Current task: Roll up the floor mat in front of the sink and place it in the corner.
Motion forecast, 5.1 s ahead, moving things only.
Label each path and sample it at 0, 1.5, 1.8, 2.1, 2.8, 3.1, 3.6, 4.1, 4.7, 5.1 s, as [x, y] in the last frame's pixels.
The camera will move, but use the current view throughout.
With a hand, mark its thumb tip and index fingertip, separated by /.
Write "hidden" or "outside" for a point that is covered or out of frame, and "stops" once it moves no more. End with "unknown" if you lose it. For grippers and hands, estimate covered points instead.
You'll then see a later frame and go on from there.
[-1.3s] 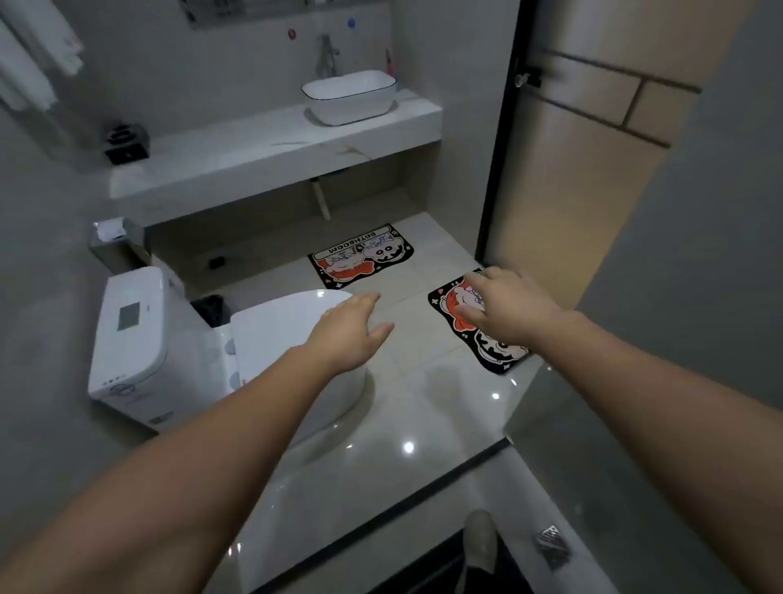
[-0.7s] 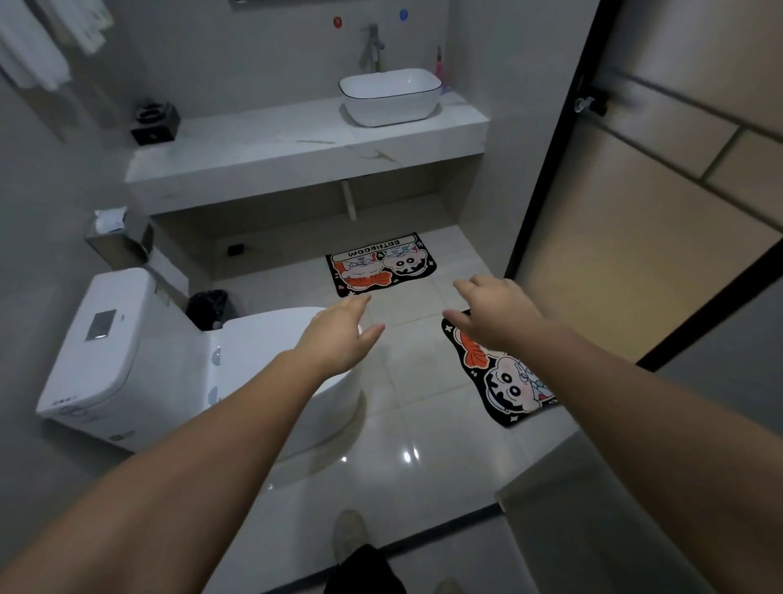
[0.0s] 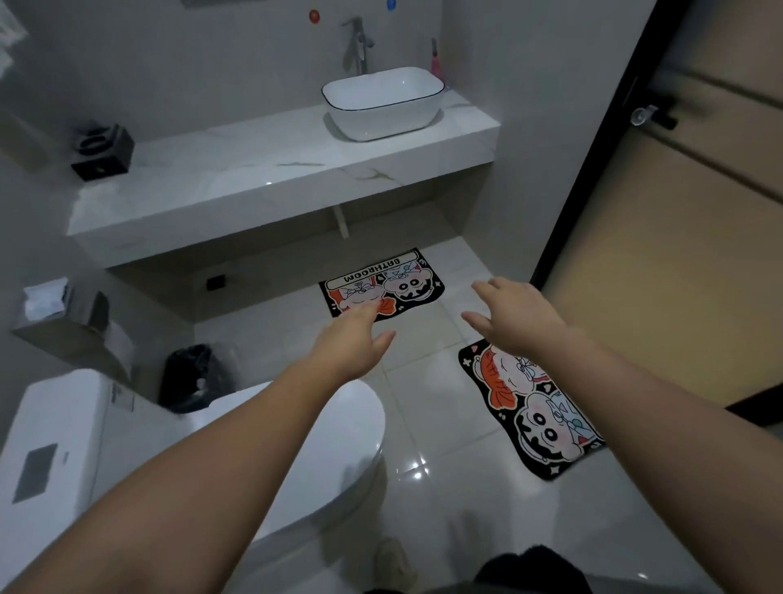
left hand: [393, 326]/[379, 292] [363, 206]/[355, 197] [350, 201]/[343, 194] [352, 198]/[347, 192] [354, 218]/[352, 215] [352, 246]/[349, 241] [361, 276]/[359, 267] [381, 276]/[381, 267] [383, 272]/[383, 262] [384, 262]/[384, 249]
right hand: [462, 310]/[474, 283] [420, 179]/[420, 173] [407, 175]/[409, 172] [404, 175]/[407, 173] [386, 201]/[384, 201] [375, 236]/[375, 234] [376, 275]/[376, 270] [422, 278]/[428, 269] [418, 274]/[423, 272] [412, 262]/[408, 253]

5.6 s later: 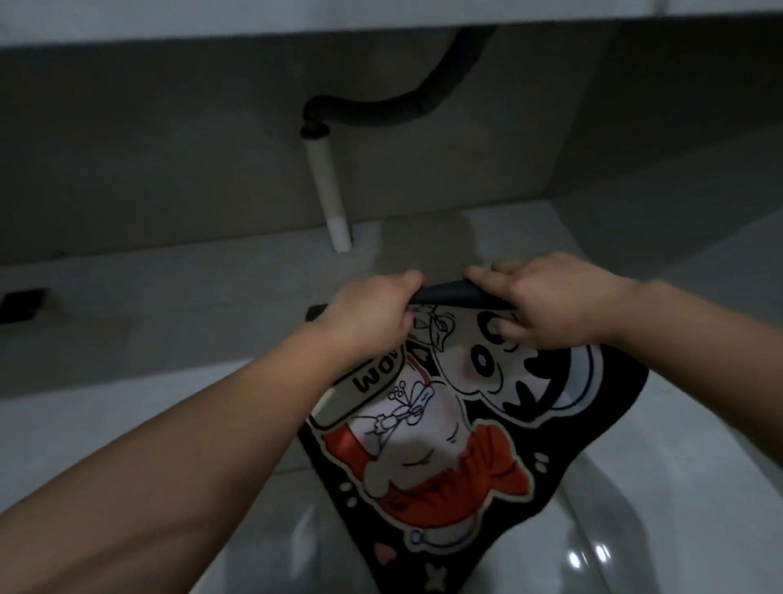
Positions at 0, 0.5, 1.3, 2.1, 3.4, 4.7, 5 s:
cartoon bathroom mat: [453, 410] [413, 394] [406, 392] [407, 393] [402, 389] [406, 360] [403, 360]
left hand: [409, 307]/[415, 294] [334, 312]/[363, 297] [365, 313]/[368, 301] [343, 322]/[372, 306] [387, 317]/[386, 304] [371, 324]/[378, 307] [369, 353]/[378, 319]
right hand: [488, 314]/[458, 260] [481, 293]/[417, 259] [476, 317]/[433, 280] [463, 324]/[453, 312] [494, 336]/[450, 319] [429, 328]/[432, 315] [446, 317]/[422, 296]

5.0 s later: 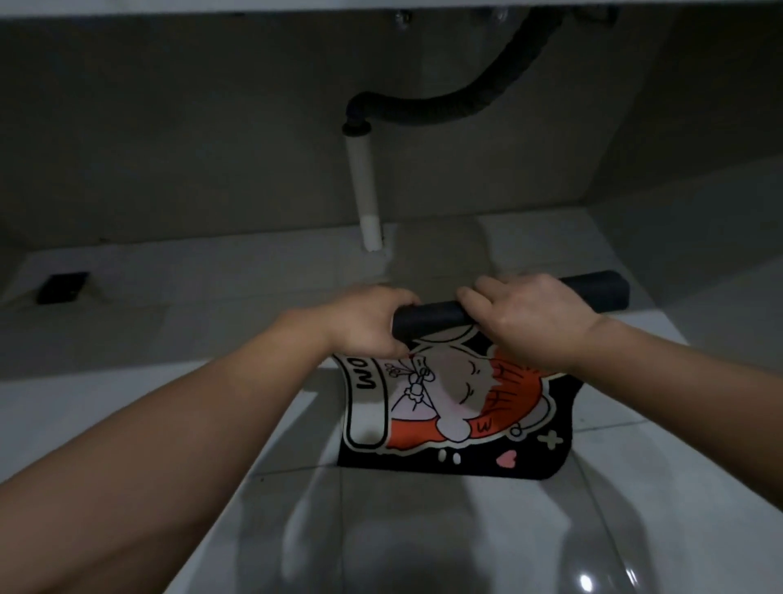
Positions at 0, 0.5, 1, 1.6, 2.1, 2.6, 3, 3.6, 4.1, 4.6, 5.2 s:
cartoon bathroom mat: [447, 361] [439, 357] [426, 344] [423, 334] [419, 334] [425, 333] [426, 329] [429, 326] [430, 320] [428, 326] [428, 331]
left hand: [411, 352]/[421, 318] [411, 343]/[412, 313] [406, 323]/[403, 300] [402, 325]/[403, 304] [401, 347]/[404, 325] [407, 355]/[401, 327] [395, 329]/[398, 305] [397, 337]/[396, 309] [405, 332]/[406, 304] [409, 360]/[409, 329] [409, 364]/[409, 331]
right hand: [494, 319]/[469, 297] [472, 324]/[460, 309] [455, 327]/[453, 304] [450, 350]/[449, 322] [451, 324]/[442, 304] [450, 323]/[445, 308] [441, 340]/[439, 318] [442, 349]/[445, 319] [453, 334]/[449, 303] [467, 337]/[459, 306] [453, 337]/[445, 307]

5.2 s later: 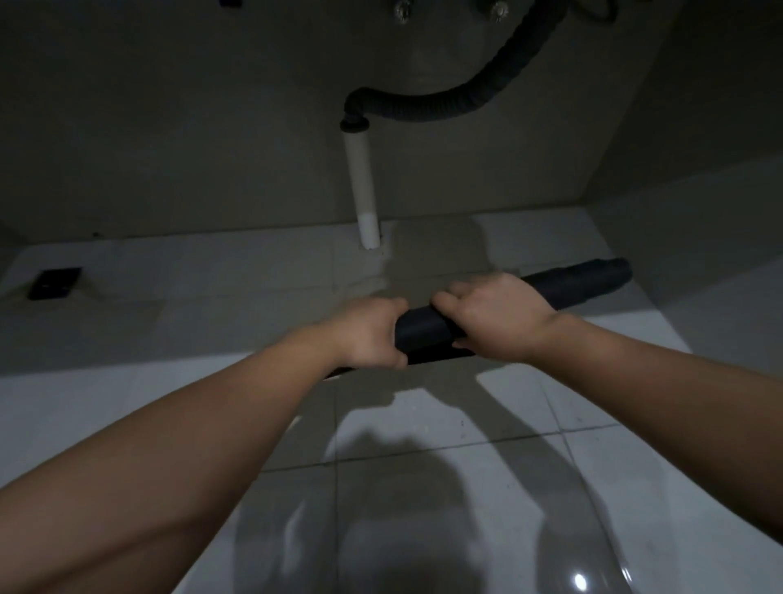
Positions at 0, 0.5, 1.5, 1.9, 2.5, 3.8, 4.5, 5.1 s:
cartoon bathroom mat: [426, 328] [439, 324] [458, 281] [451, 262] [539, 308] [570, 303] outside outside
left hand: [406, 362]/[407, 328] [412, 344]/[413, 311] [413, 250]/[375, 239] [473, 313]/[446, 280] [546, 352]/[514, 296] [535, 338]/[543, 283] [660, 325]/[691, 286] [737, 278]/[704, 282]
right hand: [451, 335]/[443, 305] [451, 338]/[449, 312] [451, 332]/[467, 302] [488, 285]/[501, 230] [528, 174]/[521, 208] [603, 282]/[589, 182] outside [749, 345]/[745, 314]

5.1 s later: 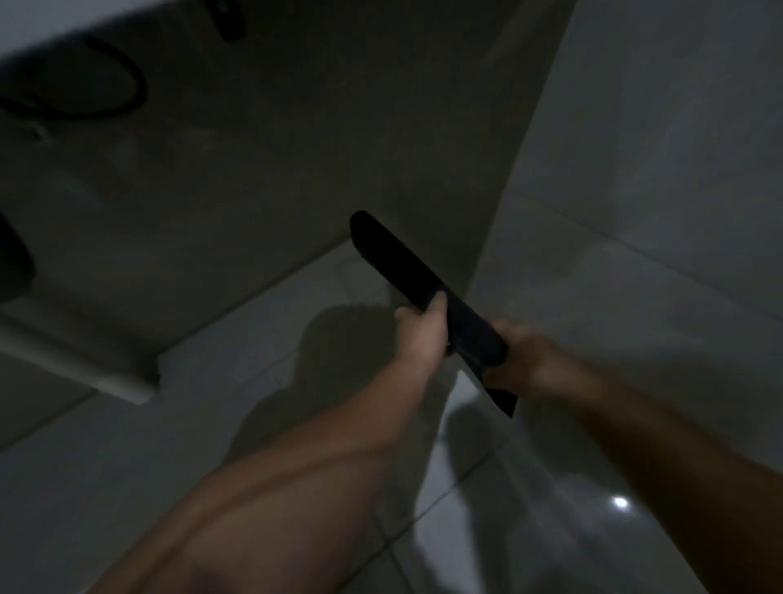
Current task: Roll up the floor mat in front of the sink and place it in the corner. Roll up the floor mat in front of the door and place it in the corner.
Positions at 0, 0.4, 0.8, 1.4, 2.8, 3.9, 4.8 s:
cartoon bathroom mat: [438, 306] [449, 305] [446, 314] [446, 314] [435, 322] [451, 376] hidden
left hand: [447, 299]/[430, 310] [472, 322]/[447, 323] [469, 343]/[438, 333] [471, 339]/[438, 320] [504, 410]/[507, 367] outside unknown
right hand: [480, 378]/[466, 340] [491, 369]/[483, 328] [488, 393]/[481, 353] [485, 377]/[473, 347] [593, 507]/[580, 479] outside unknown

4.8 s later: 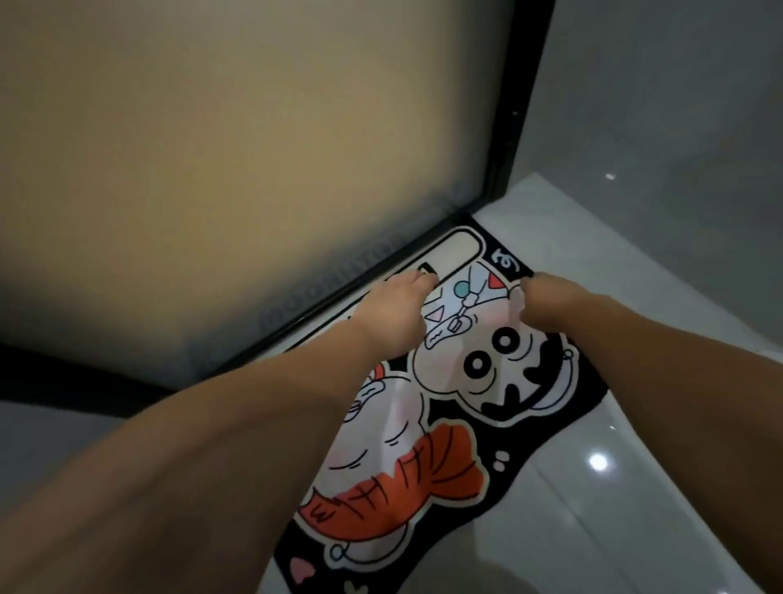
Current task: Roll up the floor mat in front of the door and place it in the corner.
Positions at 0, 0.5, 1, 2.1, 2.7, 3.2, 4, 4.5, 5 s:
cartoon bathroom mat: [410, 386] [418, 387] [427, 392] [491, 418] [484, 419] [481, 416] [502, 431] [492, 407] [522, 410]
left hand: [417, 313]/[434, 271] [440, 321]/[468, 287] [464, 310]/[489, 269] [462, 267]/[496, 274] [458, 289]/[493, 272] [482, 296]/[490, 269] [501, 284]/[502, 260] [465, 267]/[488, 252] [469, 262]/[489, 253]
right hand: [529, 309]/[529, 297] [565, 342]/[587, 319] [577, 325]/[566, 295] [636, 300]/[560, 237] [600, 322]/[557, 252] [645, 320]/[564, 265] [622, 322]/[601, 242] [639, 307]/[648, 292] [618, 306]/[645, 284]

